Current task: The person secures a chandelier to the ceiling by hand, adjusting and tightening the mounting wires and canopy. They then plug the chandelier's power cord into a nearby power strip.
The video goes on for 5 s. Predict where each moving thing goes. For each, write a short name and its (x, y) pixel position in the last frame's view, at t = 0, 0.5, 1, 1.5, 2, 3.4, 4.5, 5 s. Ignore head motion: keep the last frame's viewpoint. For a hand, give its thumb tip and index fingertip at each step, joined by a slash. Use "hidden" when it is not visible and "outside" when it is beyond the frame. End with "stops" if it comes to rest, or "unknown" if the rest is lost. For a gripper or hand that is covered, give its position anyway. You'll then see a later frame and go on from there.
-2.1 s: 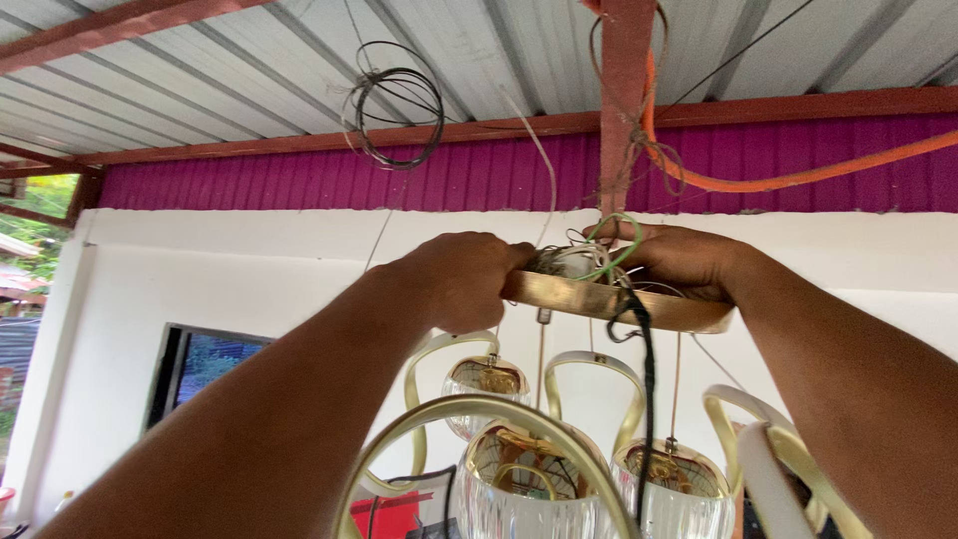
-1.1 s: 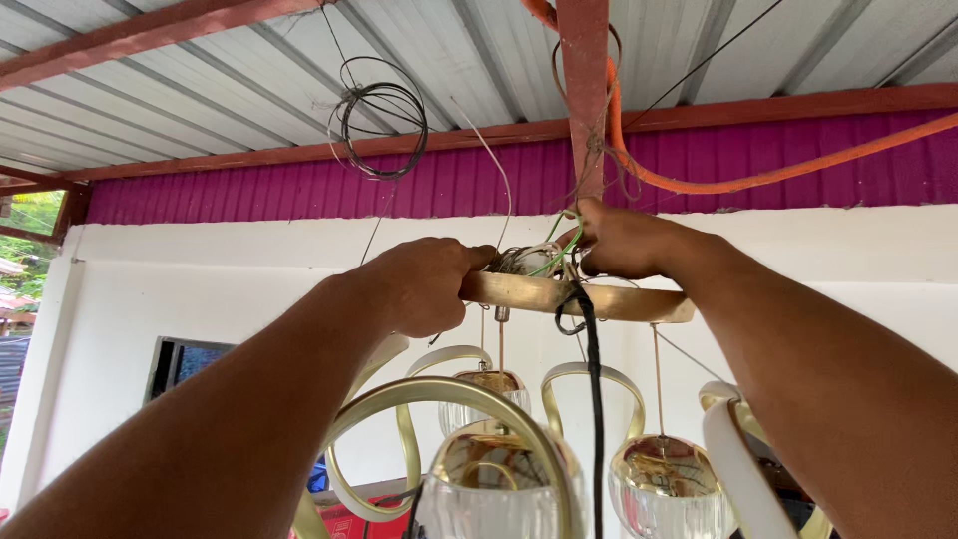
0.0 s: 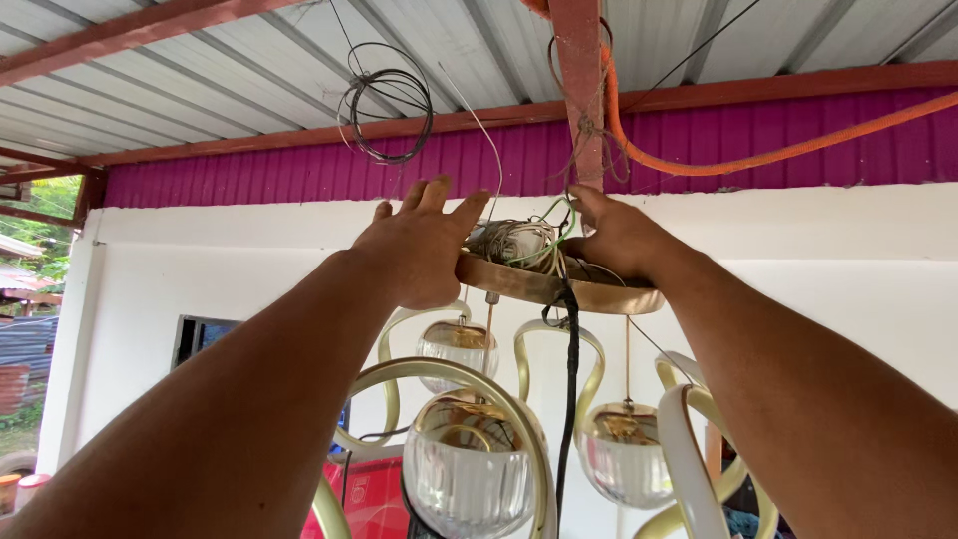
gold chandelier with glass globes: (539, 377) (539, 390) (546, 408) (550, 423) (561, 415) (562, 439) (576, 419) (545, 419)
left hand: (444, 286)/(481, 190) (456, 324)/(480, 198) (443, 336)/(469, 267) (454, 325)/(464, 304) (506, 327)/(501, 309) (501, 293)/(489, 275) (485, 321)/(526, 265) (509, 322)/(514, 273)
right hand: (566, 251)/(577, 188) (572, 225)/(579, 193) (599, 237)/(597, 226) (599, 246)/(591, 257) (616, 233)/(606, 247) (629, 278)/(626, 288) (631, 300)/(646, 290) (582, 323)/(605, 304)

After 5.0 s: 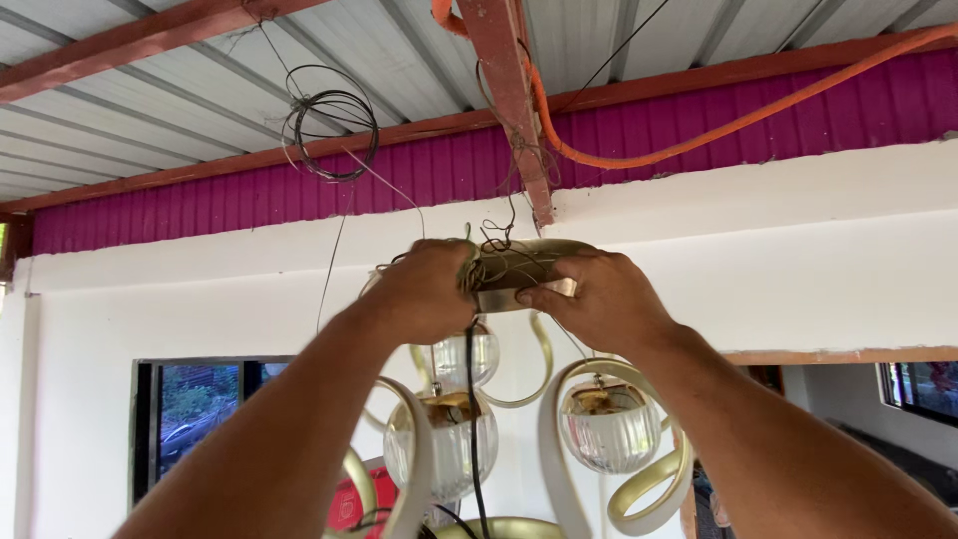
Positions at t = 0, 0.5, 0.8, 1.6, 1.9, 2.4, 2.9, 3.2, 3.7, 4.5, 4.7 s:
gold chandelier with glass globes: (506, 382) (492, 383) (497, 379) (486, 398) (485, 385) (491, 382) (488, 380) (475, 382) (478, 383) (526, 393) (524, 389)
left hand: (468, 307)/(468, 267) (463, 305)/(471, 276) (464, 315)/(476, 277) (414, 278)/(434, 258) (421, 282)/(431, 261) (427, 281)/(436, 207) (431, 265)/(402, 250) (428, 254)/(405, 219) (427, 256)/(402, 232) (485, 299)/(440, 291) (490, 277)/(438, 292)
right hand: (525, 300)/(544, 283) (525, 262)/(546, 253) (554, 312)/(568, 252) (541, 311)/(581, 297) (539, 317)/(582, 305) (548, 297)/(591, 289) (551, 295)/(587, 296) (540, 313)/(577, 321) (548, 298)/(583, 299) (561, 289)/(596, 247) (566, 292)/(599, 251)

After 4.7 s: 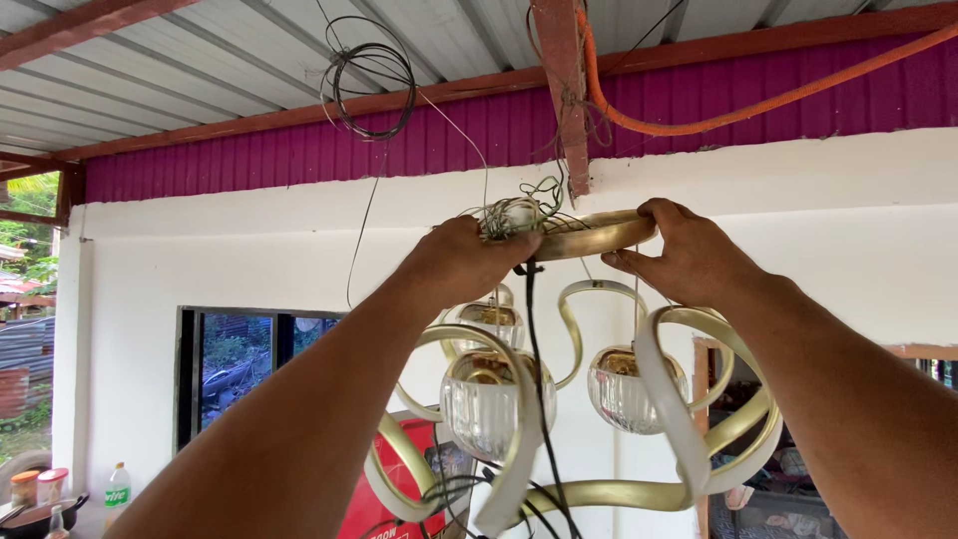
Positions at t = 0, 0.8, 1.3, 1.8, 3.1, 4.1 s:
gold chandelier with glass globes: (561, 362) (558, 355) (569, 328) (576, 326) (604, 337) (583, 306)
thin metal mounting wire: (566, 120) (566, 120) (566, 120) (566, 120) (592, 113) (591, 100)
left hand: (533, 242)/(476, 257) (501, 253)/(463, 198) (528, 214)/(499, 203) (535, 229)/(502, 207) (593, 167)/(593, 138) (562, 181)/(572, 170)
right hand: (611, 264)/(648, 221) (585, 239)/(617, 175) (600, 234)/(600, 195) (618, 230)/(629, 206) (630, 284)/(642, 258) (601, 157)/(610, 83)

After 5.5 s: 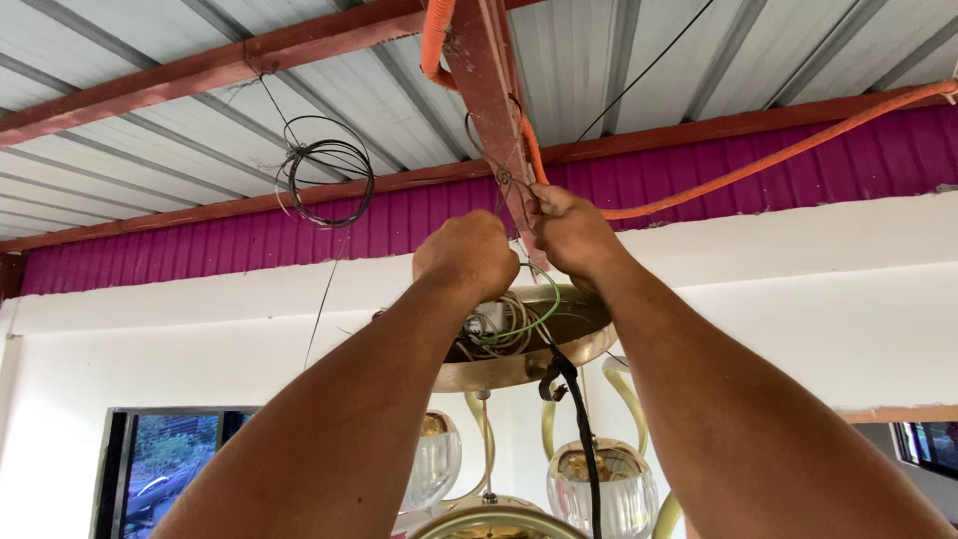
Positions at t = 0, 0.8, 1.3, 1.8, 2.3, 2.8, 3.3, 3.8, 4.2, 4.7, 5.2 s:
gold chandelier with glass globes: (516, 412) (506, 398) (506, 399) (515, 408) (513, 426) (512, 415) (525, 420) (529, 420) (532, 427) (523, 416) (530, 415)
thin metal mounting wire: (512, 192) (504, 186) (508, 184) (506, 194) (515, 205) (518, 206) (505, 211) (523, 211) (517, 211) (506, 202) (509, 209)
left hand: (494, 262)/(492, 251) (498, 241)/(499, 227) (484, 242)/(482, 230) (490, 240)/(489, 229) (513, 388)/(524, 302) (504, 349)/(476, 331) (507, 232)/(507, 240) (531, 224)/(531, 236) (528, 230)/(533, 243) (505, 235)/(504, 243) (497, 244)/(502, 238)
right hand: (535, 228)/(531, 189) (523, 191)/(518, 187) (535, 183)/(533, 187) (535, 202)/(529, 207) (542, 210)/(541, 217) (539, 224)/(536, 229) (531, 239)/(531, 241) (542, 243)/(535, 243) (537, 245)/(530, 243) (519, 266)/(524, 239) (532, 376)/(539, 291)

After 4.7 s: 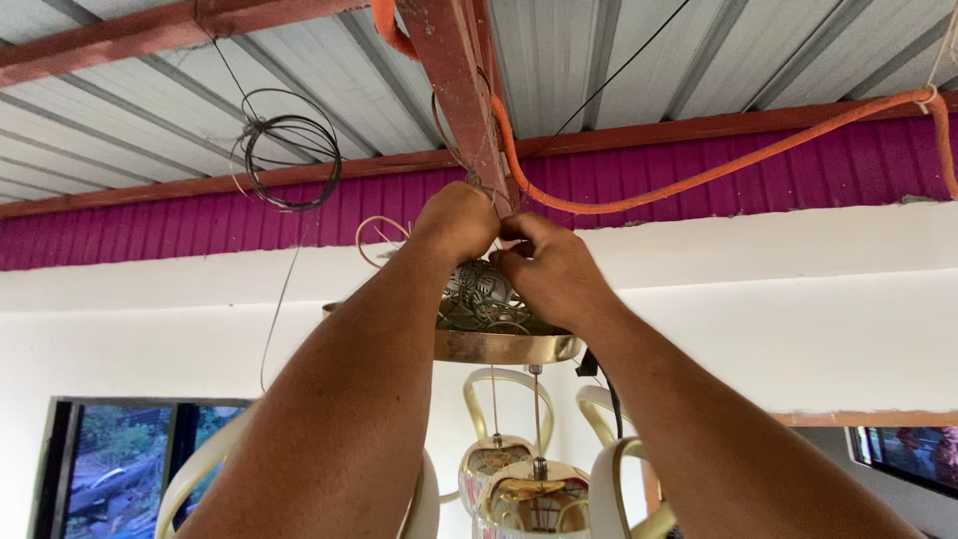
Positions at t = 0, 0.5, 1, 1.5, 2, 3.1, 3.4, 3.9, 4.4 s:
gold chandelier with glass globes: (494, 407) (500, 406) (484, 401) (472, 404) (470, 399) (467, 398) (466, 398) (467, 406) (469, 397)
left hand: (480, 226)/(479, 234) (472, 235)/(477, 229) (455, 240)/(455, 238) (466, 259)/(465, 249) (466, 259)/(473, 247) (471, 229)/(460, 230) (470, 228)/(464, 230) (459, 241)/(465, 241) (467, 228)/(471, 229)
right hand: (493, 256)/(499, 229) (503, 366)/(512, 281) (498, 346)/(510, 256) (516, 234)/(516, 219) (485, 218)/(489, 221) (492, 230)/(477, 226) (488, 239)/(479, 235) (497, 232)/(493, 236) (487, 218)/(472, 199)

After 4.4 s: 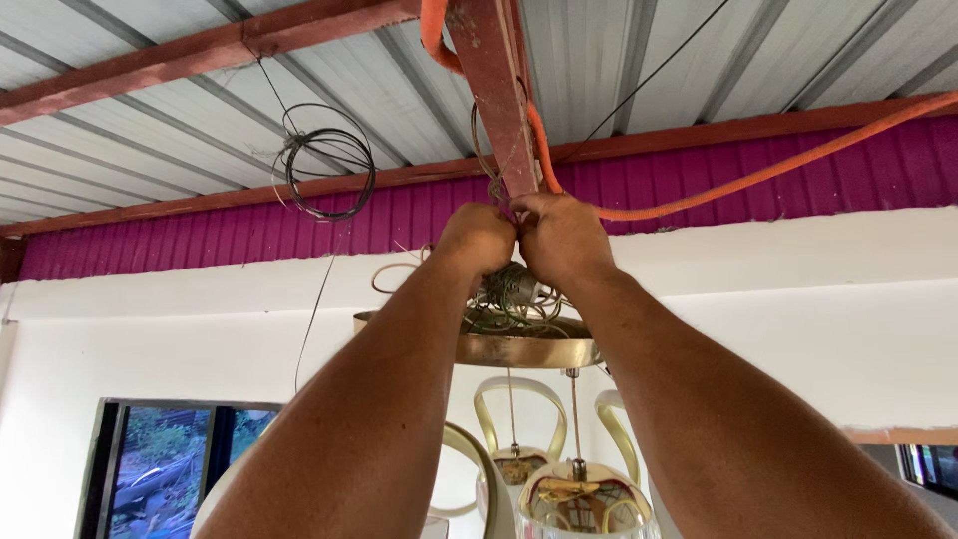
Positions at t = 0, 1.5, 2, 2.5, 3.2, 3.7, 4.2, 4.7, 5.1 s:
gold chandelier with glass globes: (506, 412) (510, 412) (506, 414) (509, 413) (512, 405) (488, 435) (481, 443) (485, 433) (500, 417)
thin metal mounting wire: (503, 198) (511, 203) (505, 202) (509, 199) (526, 190) (501, 195) stops
left hand: (504, 238)/(508, 240) (510, 234)/(516, 236) (494, 248)/(496, 249) (511, 239)/(511, 239) (515, 237)/(512, 245) (429, 252)/(455, 245) (366, 368)/(383, 304) (407, 384)/(387, 365) (429, 386)/(409, 380)
right hand: (528, 228)/(512, 209) (524, 222)/(531, 233) (522, 228)/(512, 231) (535, 241)/(526, 222) (568, 212)/(570, 210) (577, 280)/(583, 293) (570, 392)/(588, 313) (537, 341)/(570, 297) (522, 320)/(571, 275)

